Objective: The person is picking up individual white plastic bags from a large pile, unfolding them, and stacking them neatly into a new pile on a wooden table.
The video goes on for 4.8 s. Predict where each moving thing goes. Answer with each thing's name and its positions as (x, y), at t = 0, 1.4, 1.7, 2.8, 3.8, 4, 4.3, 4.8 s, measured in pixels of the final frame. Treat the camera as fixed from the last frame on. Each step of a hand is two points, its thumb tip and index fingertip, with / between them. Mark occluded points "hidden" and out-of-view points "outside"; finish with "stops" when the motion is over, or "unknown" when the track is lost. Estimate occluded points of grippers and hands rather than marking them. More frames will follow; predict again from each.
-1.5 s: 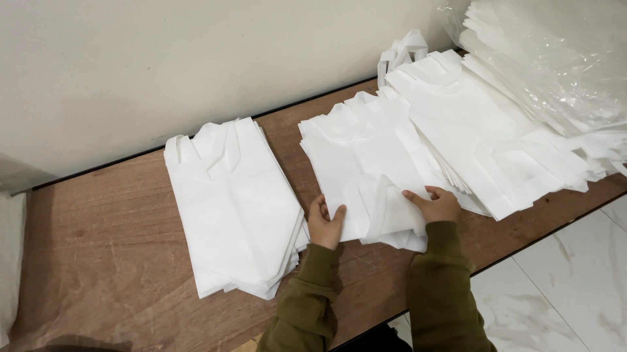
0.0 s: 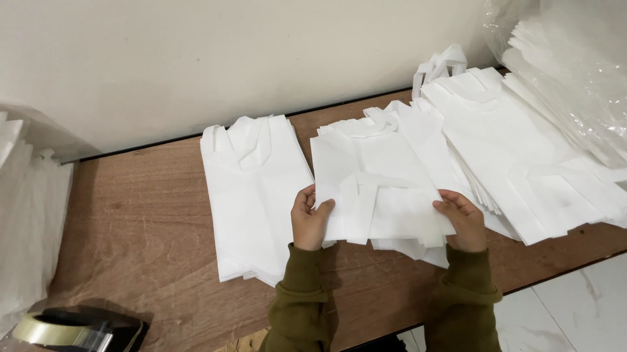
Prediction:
white folded bag with handles: (375, 186) (245, 164) (242, 172) (257, 195) stops
left hand: (330, 201)/(318, 186) (195, 239)/(171, 219) (202, 241)/(181, 225) (217, 243)/(203, 230) (221, 243)/(211, 235) stops
right hand: (435, 204)/(439, 193) (321, 208)/(327, 191) (308, 214)/(314, 201) (314, 216)/(320, 206) stops

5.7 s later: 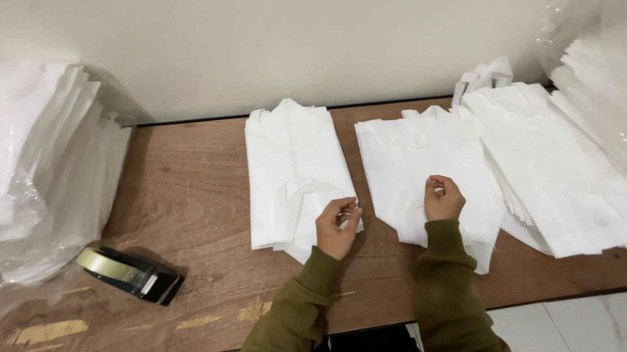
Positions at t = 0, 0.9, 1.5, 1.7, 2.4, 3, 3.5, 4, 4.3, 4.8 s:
white folded bag with handles: (423, 179) (421, 178) (424, 175) (426, 175) (426, 176) (426, 177) (426, 174) (425, 157) (423, 133) (371, 92)
left hand: (360, 210)/(355, 200) (394, 203)/(374, 193) (394, 198)/(387, 193) (396, 197)/(388, 192) (395, 203)/(386, 194) (398, 201)/(386, 200) (396, 203)/(387, 197) (393, 191)/(383, 185) (388, 179)/(378, 174) (329, 155)/(318, 147)
right hand: (431, 183)/(431, 181) (468, 200)/(477, 200) (470, 196)/(479, 196) (471, 194)/(482, 193) (474, 207)/(481, 198) (473, 203)/(481, 196) (471, 204)/(479, 196) (473, 193)/(483, 188) (471, 175)/(480, 172) (433, 140)/(443, 137)

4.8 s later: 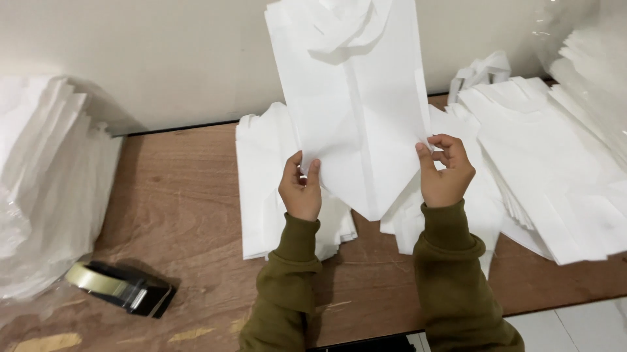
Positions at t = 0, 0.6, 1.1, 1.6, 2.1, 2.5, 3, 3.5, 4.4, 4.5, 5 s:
white folded bag with handles: (355, 98) (296, 156) (295, 173) (296, 184) (296, 184) (297, 184) (295, 183) (294, 184) (280, 186) stops
left hand: (314, 164)/(304, 155) (243, 209)/(232, 200) (247, 220)/(236, 212) (245, 221)/(232, 210) (238, 221)/(235, 213) (245, 224)/(242, 215) (248, 223)/(243, 215) (248, 223)/(244, 215) (393, 197)/(393, 186) (398, 207)/(400, 196) (397, 214)/(380, 200)
right hand: (422, 146)/(431, 143) (337, 200)/(345, 198) (331, 203)/(341, 197) (331, 208)/(339, 199) (335, 203)/(339, 199) (333, 209)/(339, 202) (334, 209)/(340, 203) (334, 209)/(339, 203) (491, 188)/(489, 191) (496, 199)/(496, 202) (479, 214)/(493, 216)

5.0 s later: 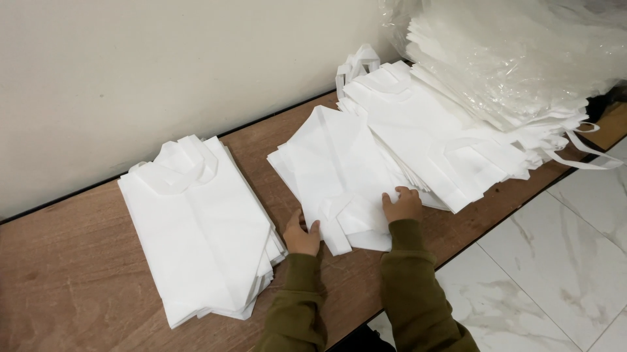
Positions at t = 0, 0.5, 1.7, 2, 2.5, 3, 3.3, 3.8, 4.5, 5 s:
white folded bag with handles: (341, 178) (338, 179) (338, 178) (336, 179) (332, 167) (326, 152) (300, 145) (210, 164) (177, 190) (177, 202)
left hand: (316, 220)/(298, 211) (318, 223)/(307, 208) (319, 229)/(306, 209) (318, 227)/(306, 210) (310, 220)/(303, 209) (298, 214)/(292, 203) (272, 216)/(265, 204) (187, 261)/(171, 248) (154, 290)/(137, 279) (153, 289)/(136, 283)
right hand: (385, 194)/(397, 191) (385, 191)/(396, 185) (385, 193)/(393, 185) (385, 195)/(392, 183) (385, 187)/(393, 176) (382, 190)/(391, 170) (359, 191)/(368, 171) (286, 207)/(293, 183) (251, 226)/(257, 203) (247, 229)/(248, 207)

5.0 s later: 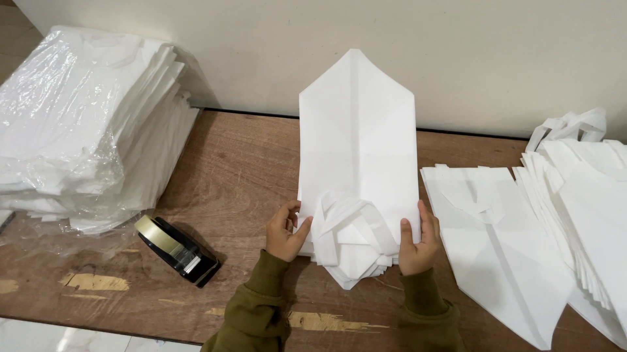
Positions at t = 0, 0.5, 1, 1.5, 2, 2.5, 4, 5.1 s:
white folded bag with handles: (358, 163) (348, 187) stops
white folded bag with handles: (499, 246) (499, 246) (499, 246) (499, 246) (499, 246) (499, 246) (497, 239) (488, 236)
left hand: (309, 217)/(301, 205) (301, 216)/(295, 211) (302, 221)/(294, 220) (297, 204)/(292, 199) (305, 217)/(297, 205) (300, 218)/(302, 214) (488, 262)/(466, 239) (466, 255)/(451, 238)
right hand: (408, 219)/(422, 202) (392, 225)/(404, 210) (390, 227)/(403, 216) (401, 219)/(410, 214) (398, 226)/(413, 207) (394, 228)/(393, 220) (551, 276)/(573, 278) (535, 274)/(552, 274)

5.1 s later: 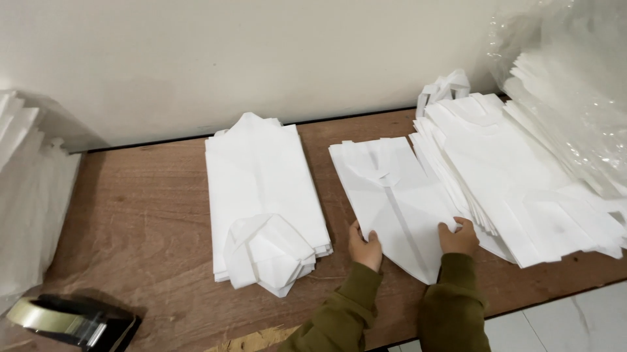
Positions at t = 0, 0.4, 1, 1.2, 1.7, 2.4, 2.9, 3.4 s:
white folded bag with handles: (396, 206) (393, 206) (394, 204) (394, 201) (323, 172) (245, 199) (248, 204) (250, 205)
left hand: (373, 232)/(360, 219) (377, 238)/(358, 210) (371, 234)/(359, 211) (365, 231)/(356, 207) (284, 214)/(269, 188) (220, 242)/(201, 219) (224, 248)/(196, 223) (222, 240)/(206, 222)
right hand: (440, 227)/(454, 222) (441, 227)/(455, 222) (445, 222)/(453, 218) (443, 219)/(453, 215) (385, 194)/(396, 187) (303, 218)/(313, 207) (300, 221)/(317, 208) (306, 219)/(317, 204)

